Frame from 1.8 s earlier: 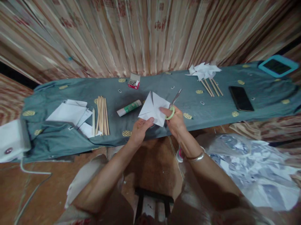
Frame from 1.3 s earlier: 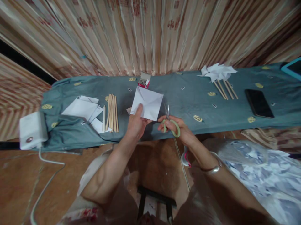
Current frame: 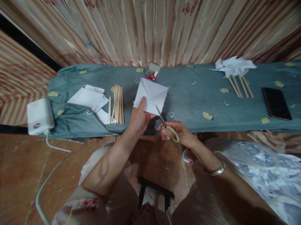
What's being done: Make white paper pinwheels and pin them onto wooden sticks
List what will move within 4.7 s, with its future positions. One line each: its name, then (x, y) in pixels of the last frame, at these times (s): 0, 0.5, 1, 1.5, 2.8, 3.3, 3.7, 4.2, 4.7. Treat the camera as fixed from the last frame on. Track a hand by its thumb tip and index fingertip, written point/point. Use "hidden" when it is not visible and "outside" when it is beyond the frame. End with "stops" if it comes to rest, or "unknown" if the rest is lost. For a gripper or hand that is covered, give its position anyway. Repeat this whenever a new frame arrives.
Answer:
white paper square with diagonal cuts: (151, 97) (150, 97) (153, 99) (154, 100) (150, 98) (150, 102) (164, 116) (168, 108) (161, 103)
green-handled scissors: (165, 125) (164, 125) (165, 125) (164, 125) (164, 126) (181, 120) (190, 110) (190, 108) (182, 108)
left hand: (146, 97)/(149, 92) (145, 97)/(149, 93) (150, 98)/(153, 95) (150, 99)/(153, 96) (146, 98)/(149, 94) (146, 101)/(148, 99) (164, 112)/(162, 111) (160, 103)/(167, 106) (163, 106)/(161, 102)
right hand: (160, 130)/(159, 133) (158, 132)/(159, 134) (158, 131)/(159, 133) (157, 131)/(159, 133) (158, 133)/(159, 135) (175, 124)/(173, 127) (178, 116)/(179, 112) (177, 112)/(180, 109) (169, 110)/(174, 108)

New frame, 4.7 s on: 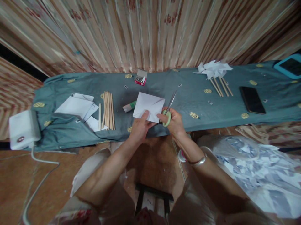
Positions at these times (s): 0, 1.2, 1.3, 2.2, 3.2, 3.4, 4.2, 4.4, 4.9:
white paper square with diagonal cuts: (149, 108) (141, 104) (141, 104) (140, 104) (142, 106) stops
green-handled scissors: (168, 111) (154, 129) (154, 129) (153, 128) (153, 127) stops
left hand: (150, 110)/(150, 106) (140, 107)/(143, 102) (140, 107)/(143, 102) (139, 107)/(141, 102) (142, 108)/(144, 104) (142, 108)/(145, 105) (143, 108)/(147, 107) stops
right hand: (156, 113)/(161, 111) (148, 133)/(151, 136) (148, 133)/(151, 136) (146, 134)/(151, 137) (147, 133)/(151, 135) stops

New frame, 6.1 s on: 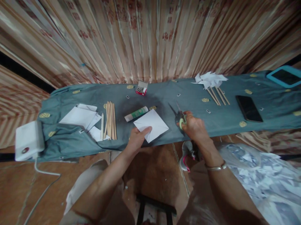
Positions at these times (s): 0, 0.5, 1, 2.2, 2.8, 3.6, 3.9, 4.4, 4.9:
white paper square with diagonal cuts: (151, 125) (154, 126) (158, 129) (159, 125) stops
green and white glue stick: (138, 113) (138, 113) (138, 113) (138, 113) (139, 113) (165, 116) (172, 115) (173, 113) (166, 116)
white glue stick cap: (127, 118) (127, 118) (127, 118) (127, 118) (130, 118) (146, 129) (135, 118) stops
left hand: (154, 127)/(151, 126) (156, 129)/(153, 127) (159, 131)/(157, 130) (150, 133)/(152, 132) (134, 119)/(135, 113) (147, 122)/(151, 127) (138, 120)/(142, 114) (161, 140)/(162, 130) (161, 141)/(162, 130)
right hand: (179, 122)/(183, 114) (180, 119)/(182, 114) (157, 123)/(157, 124) (157, 120)/(158, 119) (166, 117)/(166, 113) (164, 115)/(165, 121) (173, 111)/(172, 116) (163, 120)/(168, 119) (159, 124)/(164, 121)

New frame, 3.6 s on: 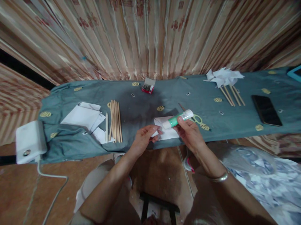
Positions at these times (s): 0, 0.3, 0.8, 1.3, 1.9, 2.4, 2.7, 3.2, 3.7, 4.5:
green and white glue stick: (178, 119) (184, 118) (185, 116) (177, 118) (174, 117) (172, 119) (172, 121) (175, 122) (177, 120) (176, 118)
white glue stick cap: (155, 133) (142, 119) (144, 119) stops
left hand: (157, 126)/(160, 130) (145, 121)/(148, 115) (169, 144)/(171, 133) (170, 145)/(170, 132) (169, 145)/(170, 133) (169, 145)/(169, 134) (170, 146)/(169, 134) (170, 147)/(170, 134) stops
right hand: (177, 118)/(176, 124) (186, 114)/(184, 119) (174, 123)/(178, 121) (168, 126)/(173, 123) (165, 124)/(170, 123) (164, 127)/(169, 124) (164, 129)/(169, 126) (167, 130)/(171, 127) (169, 129)/(173, 125) (167, 126)/(172, 123)

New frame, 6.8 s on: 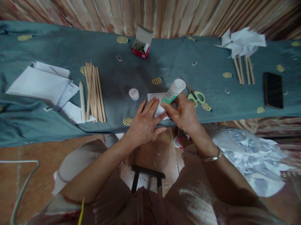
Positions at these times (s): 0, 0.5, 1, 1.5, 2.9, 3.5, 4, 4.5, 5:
green and white glue stick: (174, 92) (170, 96) (190, 89) (195, 87) (168, 93) (159, 96) (144, 95) (134, 88) (130, 89)
white glue stick cap: (134, 94) (134, 94) (134, 94) (135, 95) (146, 99) (139, 103) (126, 102) (121, 100) (116, 97)
left hand: (165, 129)/(166, 114) (165, 129)/(164, 115) (164, 128)/(167, 114) (143, 101)/(144, 86) (150, 103)/(144, 96) (146, 108)/(141, 98) (136, 105)/(133, 98) (143, 110)/(138, 96) (163, 122)/(162, 116)
right hand: (161, 103)/(166, 98) (159, 106)/(165, 101) (173, 98)/(178, 97) (197, 81)/(190, 86) (170, 91)/(167, 93) (156, 96)/(155, 98) (149, 99)/(150, 97) (173, 115)/(169, 106) (168, 121)/(166, 110)

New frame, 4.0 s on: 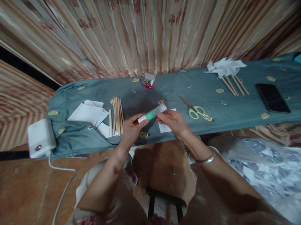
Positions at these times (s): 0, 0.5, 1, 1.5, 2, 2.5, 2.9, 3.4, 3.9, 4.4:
green and white glue stick: (154, 112) (146, 109) (144, 110) stops
white glue stick cap: (141, 119) (138, 118) (134, 116) stops
left hand: (149, 120)/(146, 116) (154, 124)/(150, 114) (171, 133)/(170, 128) (168, 134)/(168, 134) (167, 136)/(169, 135) stops
right hand: (158, 115)/(158, 114) (178, 126)/(174, 120) (176, 132)/(173, 122) (177, 134)/(175, 129) (173, 131)/(172, 132) (173, 129)/(172, 131) (173, 129)/(172, 131) (173, 129)/(173, 130) (173, 129)/(169, 127) (174, 133)/(166, 130)

